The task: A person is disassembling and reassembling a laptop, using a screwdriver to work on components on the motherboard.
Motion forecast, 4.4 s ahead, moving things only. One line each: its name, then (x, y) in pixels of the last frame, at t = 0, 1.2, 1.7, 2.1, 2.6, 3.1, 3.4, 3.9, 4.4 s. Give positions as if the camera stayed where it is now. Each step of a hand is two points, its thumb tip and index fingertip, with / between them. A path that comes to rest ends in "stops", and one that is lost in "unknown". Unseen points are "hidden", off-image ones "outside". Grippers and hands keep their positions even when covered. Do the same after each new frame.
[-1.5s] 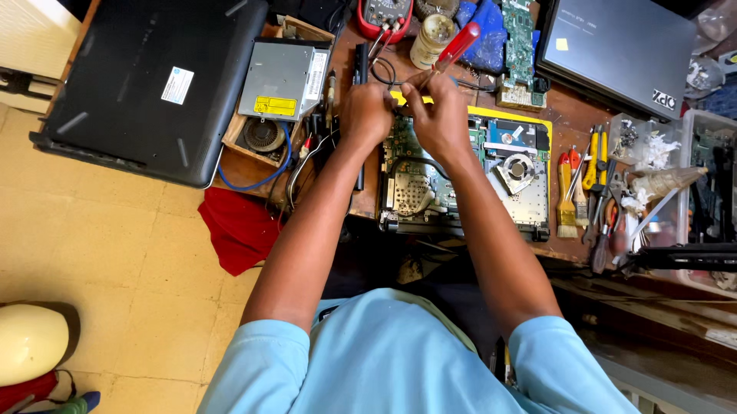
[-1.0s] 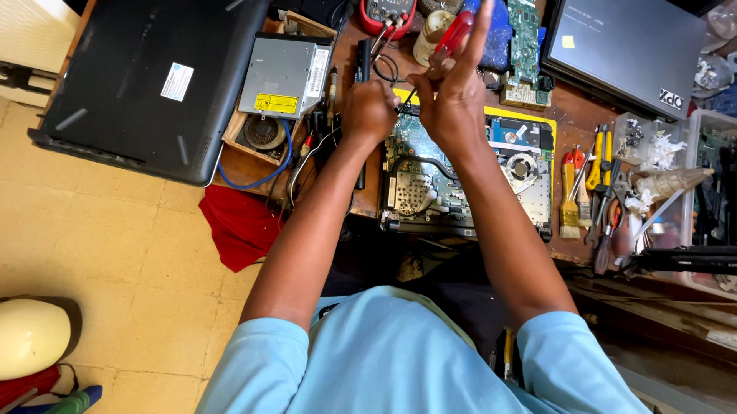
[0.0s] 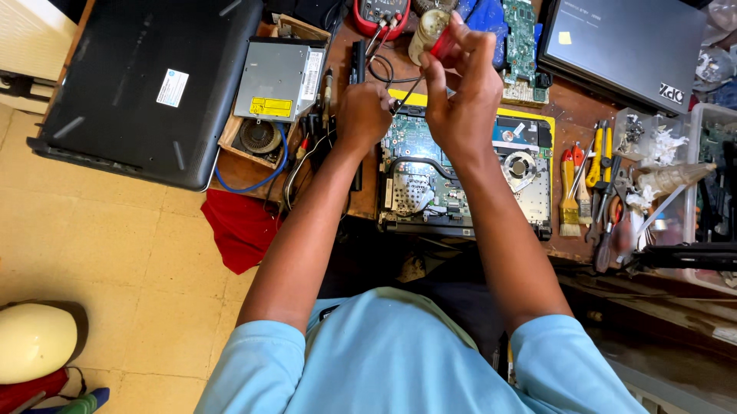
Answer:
red-handled screwdriver: (427, 67) (533, 132) (553, 188) (546, 195) stops
left hand: (389, 104)/(392, 109) (395, 117)/(399, 118) (399, 120)/(402, 121) (401, 115)/(398, 122) (394, 118)/(400, 117) (398, 138)/(405, 126) (393, 134)/(402, 116) (395, 137)/(404, 116) (386, 146)/(405, 119)
right hand: (429, 54)/(453, 50) (573, 116)/(599, 115) (586, 164)/(588, 156) (578, 164)/(579, 156) stops

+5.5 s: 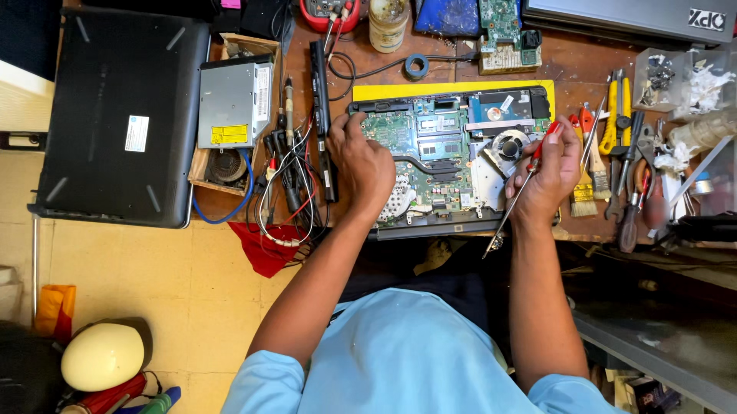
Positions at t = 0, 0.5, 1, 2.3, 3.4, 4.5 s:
red-handled screwdriver: (526, 181) (522, 180) (560, 192) (575, 216) (364, 109) (323, 113)
silver laptop cooling fan: (507, 151) (507, 151) (507, 151) (507, 151) (509, 166) (394, 175)
left hand: (367, 146)/(364, 117) (365, 146)/(367, 117) (368, 159)/(348, 124) (375, 154)/(369, 130) (365, 162)/(380, 166) (341, 167)/(361, 166)
right hand: (556, 136)/(562, 121) (550, 136)/(556, 119) (578, 137)/(572, 134) (582, 164)/(567, 168) (493, 187)/(532, 149) (408, 177)/(406, 164)

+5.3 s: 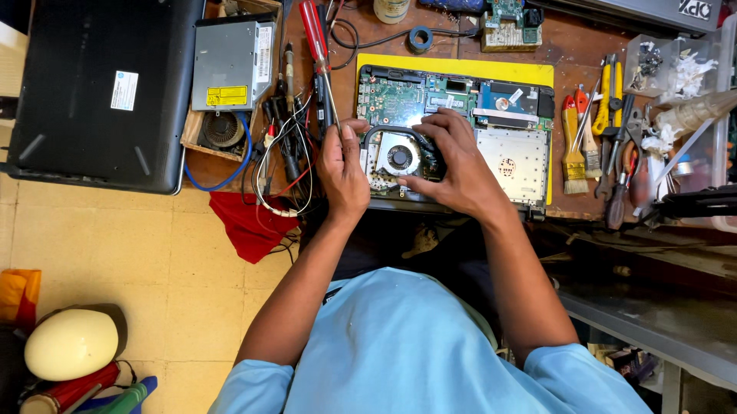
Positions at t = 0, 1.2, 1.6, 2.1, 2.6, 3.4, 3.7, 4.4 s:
silver laptop cooling fan: (397, 155) (432, 118) (430, 120) (437, 110) (429, 124) (391, 161) stops
right hand: (401, 181)/(414, 128) (430, 145)/(453, 102) (431, 142)/(444, 106) (469, 110)/(449, 126) (457, 112)/(454, 144) (401, 180)/(398, 167) (403, 184)/(396, 175) (399, 181)/(391, 174)

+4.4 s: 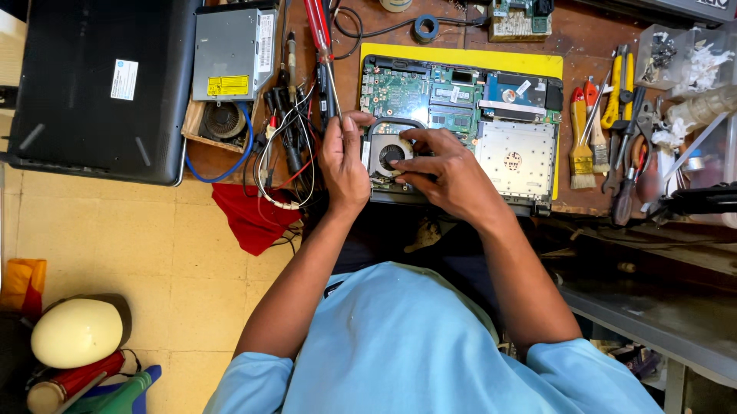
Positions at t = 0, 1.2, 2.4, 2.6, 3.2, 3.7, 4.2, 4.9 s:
red-handled screwdriver: (327, 64) (346, 58) (408, 138) (406, 138) (404, 143) (405, 148) (405, 158) (429, 135)
left hand: (344, 121)/(367, 120) (357, 125)/(378, 125) (403, 182)/(402, 142) (402, 179)/(398, 146) (402, 178)/(396, 146) (403, 177)/(399, 149) (404, 175)/(404, 142) (399, 175)/(408, 141)
right hand: (402, 174)/(393, 167) (437, 156)/(431, 150) (419, 176)/(417, 164) (418, 176)/(412, 167) (420, 176)/(412, 171) (421, 178)/(414, 171) (425, 180)/(421, 182) (430, 167)/(426, 163)

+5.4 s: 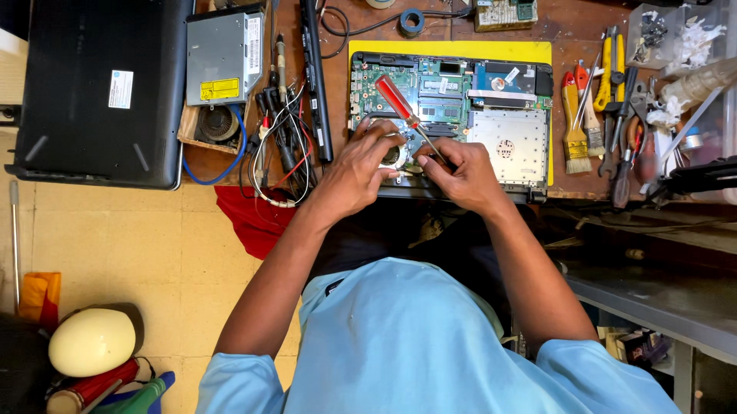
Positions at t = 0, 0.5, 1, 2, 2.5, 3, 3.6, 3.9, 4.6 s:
red-handled screwdriver: (417, 127) (403, 122) (388, 125) (390, 125) (386, 118) stops
left hand: (399, 173)/(405, 143) (352, 148)/(352, 107) (367, 157)/(363, 119) (365, 162)/(368, 126) (360, 162)/(366, 124) (362, 159)/(357, 106) (353, 155)/(356, 108) (360, 158)/(358, 109) (338, 158)/(357, 114)
right hand: (419, 158)/(415, 153) (397, 175)/(408, 132) (390, 171)/(401, 138) (388, 169)/(401, 138) (384, 171)/(398, 136) stops

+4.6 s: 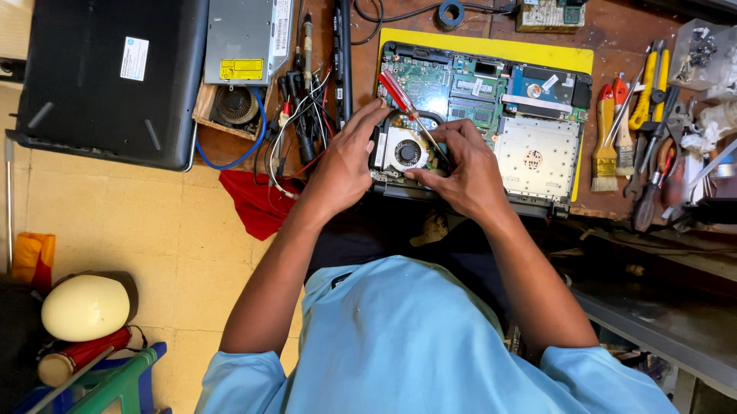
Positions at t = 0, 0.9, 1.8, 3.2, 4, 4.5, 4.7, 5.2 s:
red-handled screwdriver: (416, 118) (426, 148) (417, 149) (409, 157) (403, 149) (409, 144) (400, 132) (516, 91)
left hand: (364, 156)/(389, 112) (381, 155)/(399, 136) (389, 161)/(397, 134) (364, 164)/(390, 122) (385, 162)/(386, 127) (380, 154)/(389, 125) (390, 157)/(391, 131) (426, 184)/(413, 145)
right hand: (411, 171)/(425, 136) (439, 179)/(440, 168) (434, 178)/(435, 174) (428, 171)/(425, 169) (432, 169)/(432, 171) (423, 167)/(428, 161) (419, 167)/(423, 156) (515, 124)/(505, 131)

